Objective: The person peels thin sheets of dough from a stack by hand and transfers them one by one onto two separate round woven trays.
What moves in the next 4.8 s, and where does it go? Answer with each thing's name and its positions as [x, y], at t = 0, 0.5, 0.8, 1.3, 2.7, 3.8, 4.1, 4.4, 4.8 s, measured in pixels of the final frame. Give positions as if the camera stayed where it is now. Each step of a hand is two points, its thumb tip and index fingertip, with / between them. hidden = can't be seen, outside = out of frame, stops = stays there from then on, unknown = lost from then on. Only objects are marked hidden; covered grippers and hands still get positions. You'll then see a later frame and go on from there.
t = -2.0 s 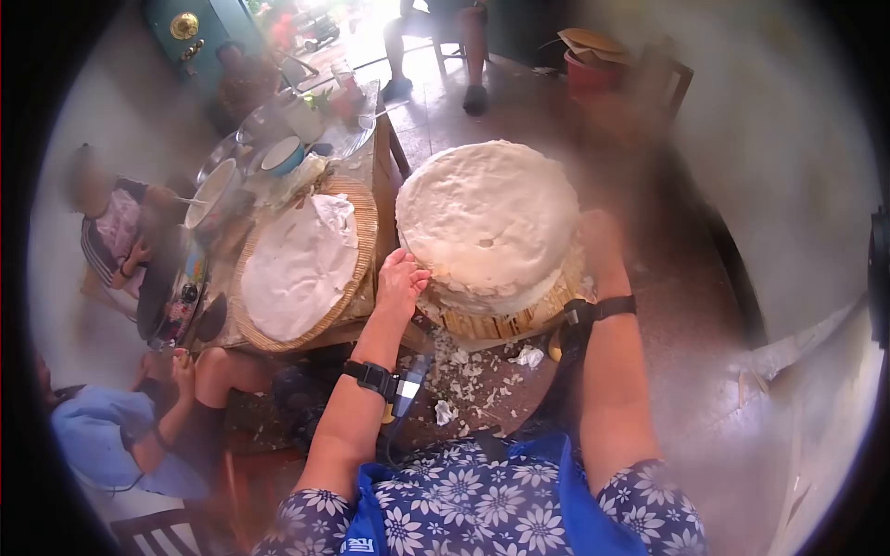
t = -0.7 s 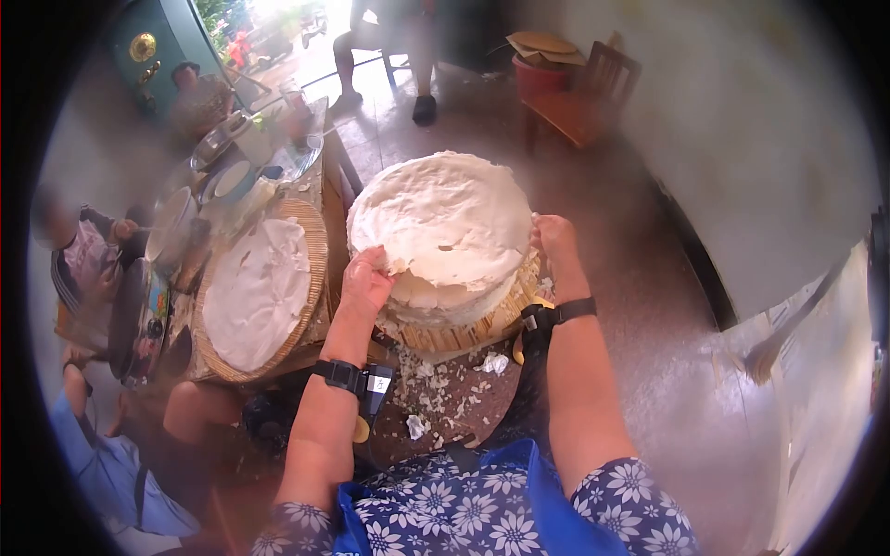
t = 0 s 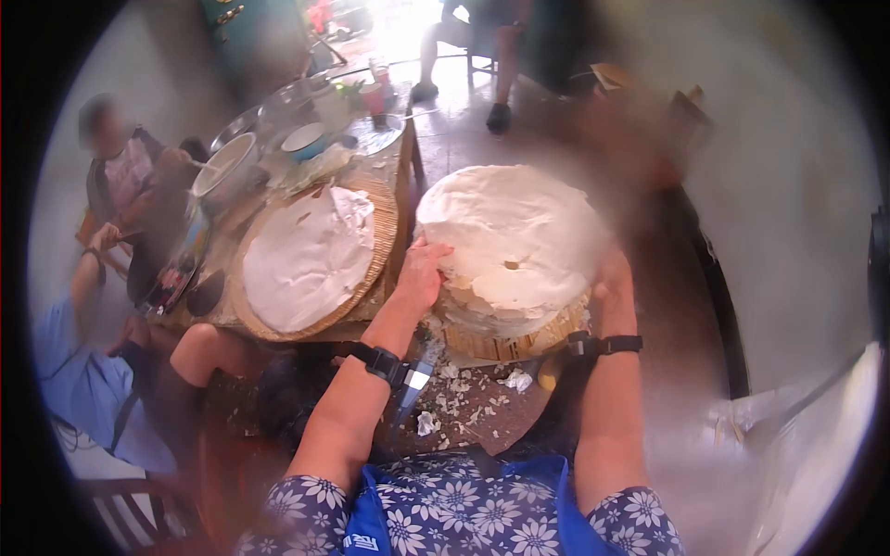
round dough sheet with a small hole: [512, 239] [381, 224] [288, 245] [297, 261] [306, 261] [312, 257] stops
left hand: [452, 250]/[448, 226] [306, 264]/[309, 237] [234, 285]/[231, 267] [243, 299]/[238, 288] [251, 300]/[242, 287] [425, 320]/[429, 297] [442, 301]/[443, 284] [444, 297]/[438, 281] [440, 286]/[433, 277]
right hand: [593, 243]/[594, 234] [486, 227]/[483, 224] [358, 221]/[355, 217] [347, 237]/[345, 234] [367, 243]/[378, 225] [597, 265]/[593, 262] stops

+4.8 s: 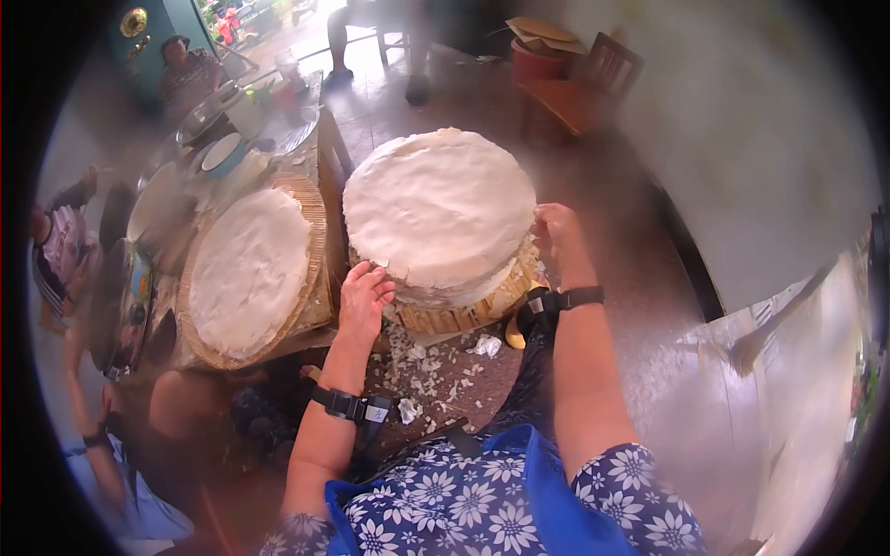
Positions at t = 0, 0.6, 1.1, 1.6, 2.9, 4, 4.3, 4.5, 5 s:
smooth white round dough sheet: [439, 206] [437, 204] [434, 200] [427, 184] [244, 275] [250, 276] stops
left hand: [378, 271]/[371, 262] [364, 255]/[361, 249] [364, 224]/[363, 216] [358, 215]/[346, 198] [183, 336]/[178, 331] [180, 330]/[178, 325] [180, 331]/[178, 327] [182, 331]/[177, 326] [200, 326]/[190, 319]
right hand: [538, 211]/[536, 209] [530, 205]/[522, 199] [524, 204]/[521, 201] [517, 200]/[512, 184] [284, 247]/[283, 246] [306, 251]/[304, 240] [307, 252]/[305, 238] [309, 250]/[310, 234] [386, 218]/[391, 208]

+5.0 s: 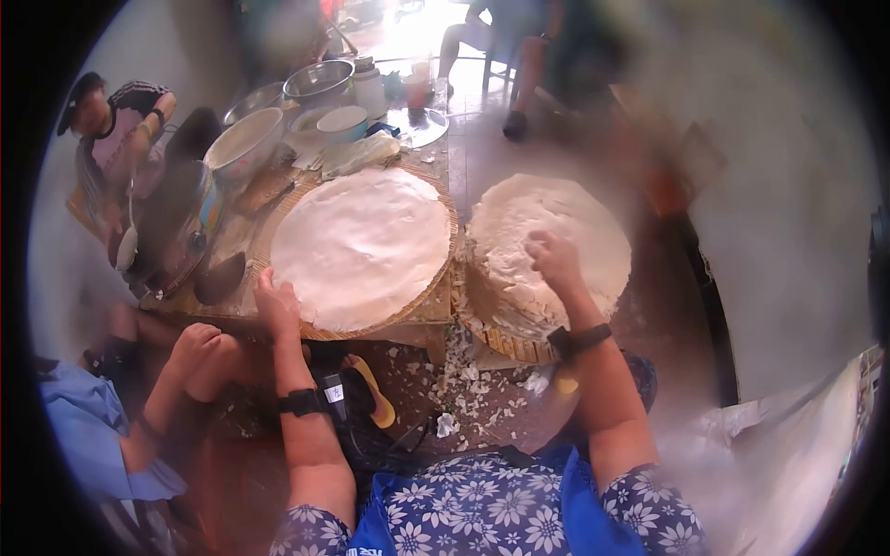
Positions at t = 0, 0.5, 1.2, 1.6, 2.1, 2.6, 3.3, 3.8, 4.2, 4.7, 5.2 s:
cream dough sheet with ragged edges: [551, 250] [551, 250] [557, 250] [555, 246] [554, 246] [554, 246] [556, 241] [553, 217] [391, 197] [358, 245] [360, 247]
left hand: [282, 283]/[271, 271] [497, 302]/[496, 280] [503, 290]/[490, 277] [500, 285]/[484, 273] [503, 275]/[493, 268] [497, 282]/[493, 271] [517, 240]/[507, 232] [505, 207]/[489, 193] [293, 230]/[289, 217] [276, 276]/[270, 264] [275, 279]/[269, 269]
right hand: [529, 245]/[532, 237] [643, 275]/[637, 271] [644, 264]/[642, 265] [631, 256]/[629, 255] [629, 253]/[627, 248] [633, 251]/[630, 246] [628, 251]/[628, 246] [625, 242]/[624, 229] [506, 220]/[498, 203] [439, 239]/[434, 239] [436, 247]/[442, 241]

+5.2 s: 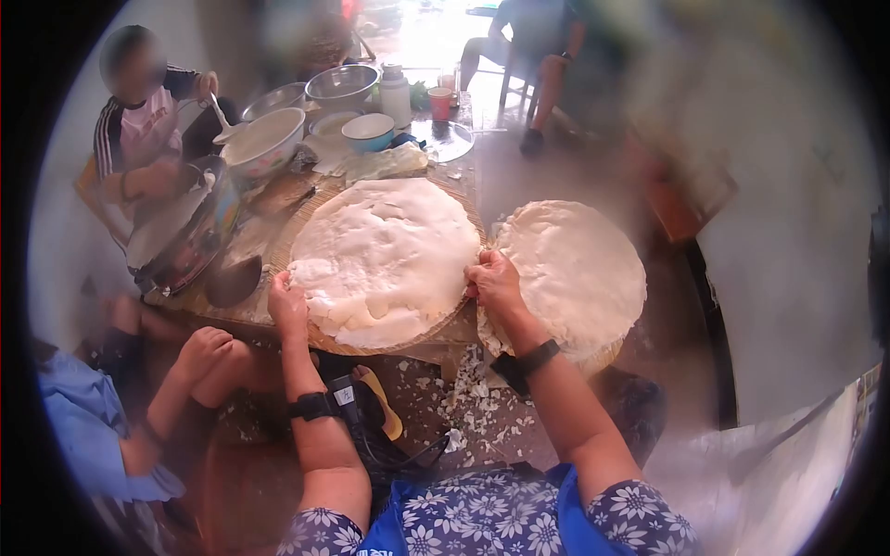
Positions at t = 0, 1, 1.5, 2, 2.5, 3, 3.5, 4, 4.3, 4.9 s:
thin cream round dough sheet: [570, 275] [570, 275] [570, 275] [570, 275] [572, 274] [582, 273] [578, 266] [584, 248] [501, 213] [381, 260]
left hand: [294, 287]/[287, 275] [301, 288]/[287, 273] [336, 282]/[328, 263] [537, 350]/[530, 331] [542, 336]/[531, 318] [540, 333]/[534, 318] [535, 296]/[536, 297] [580, 268]/[574, 252] [469, 285]/[463, 263] [308, 310]/[301, 303]
right hand: [468, 267]/[473, 261] [497, 280]/[495, 263] [646, 282]/[643, 277] [653, 299]/[646, 296] [640, 295]/[638, 294] [650, 281]/[650, 280] [645, 286]/[640, 276] [642, 282]/[637, 268] [597, 259]/[591, 243] [466, 237]/[462, 224]

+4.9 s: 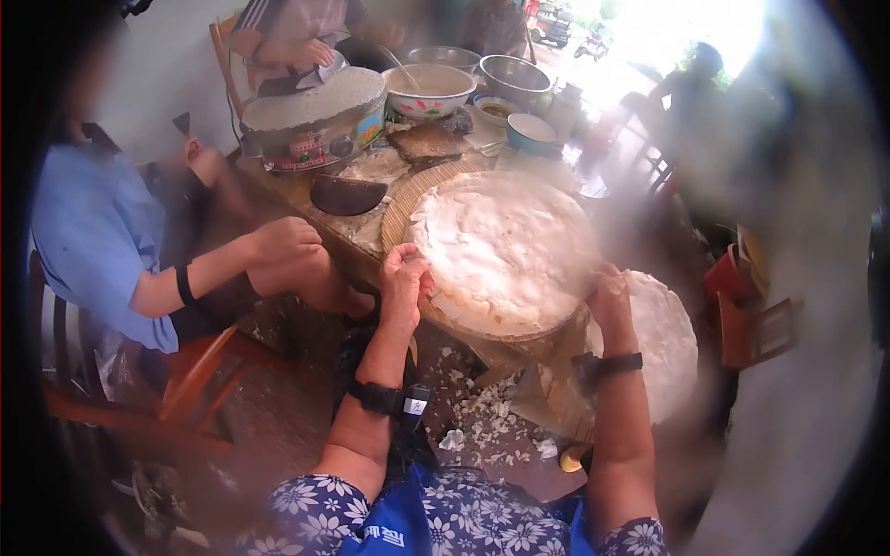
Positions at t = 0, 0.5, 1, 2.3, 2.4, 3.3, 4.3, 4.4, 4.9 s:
wrinkled white round dough sheet: [648, 341] [648, 341] [648, 341] [648, 341] [648, 341] [648, 341] [660, 358] [662, 360] [666, 361]
left hand: [426, 260]/[419, 249] [418, 264]/[401, 244] [425, 261]/[414, 227] [425, 259]/[414, 235] [425, 259]/[414, 236] [404, 249]/[400, 233] [603, 367]/[589, 346] [598, 367]/[585, 346] [601, 351]/[599, 339]
right hand: [590, 272]/[590, 259] [585, 277]/[583, 268] [588, 282]/[590, 273] [646, 337]/[647, 335] [667, 355]/[666, 353] [687, 398]/[688, 395] [691, 393]/[691, 393] [697, 395]/[698, 395] [706, 393]/[706, 389]

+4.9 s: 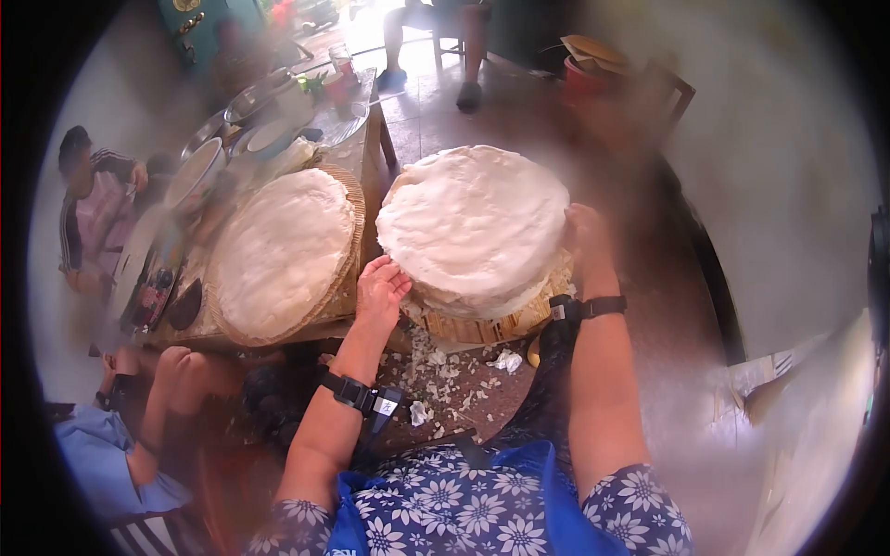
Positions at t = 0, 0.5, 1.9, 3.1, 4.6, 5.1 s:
wrinkled white round dough sheet: [473, 220] [473, 214] [478, 206] [283, 247] [277, 257] [278, 258]
left hand: [395, 265]/[390, 255] [427, 245]/[416, 230] [427, 244]/[419, 230] [210, 284]/[203, 271] [229, 304]/[216, 289] [223, 309]/[210, 289]
right hand: [570, 210]/[571, 205] [563, 210]/[561, 206] [561, 202]/[563, 193] [315, 250]/[314, 238] [293, 300]/[296, 309] [302, 301]/[302, 314]

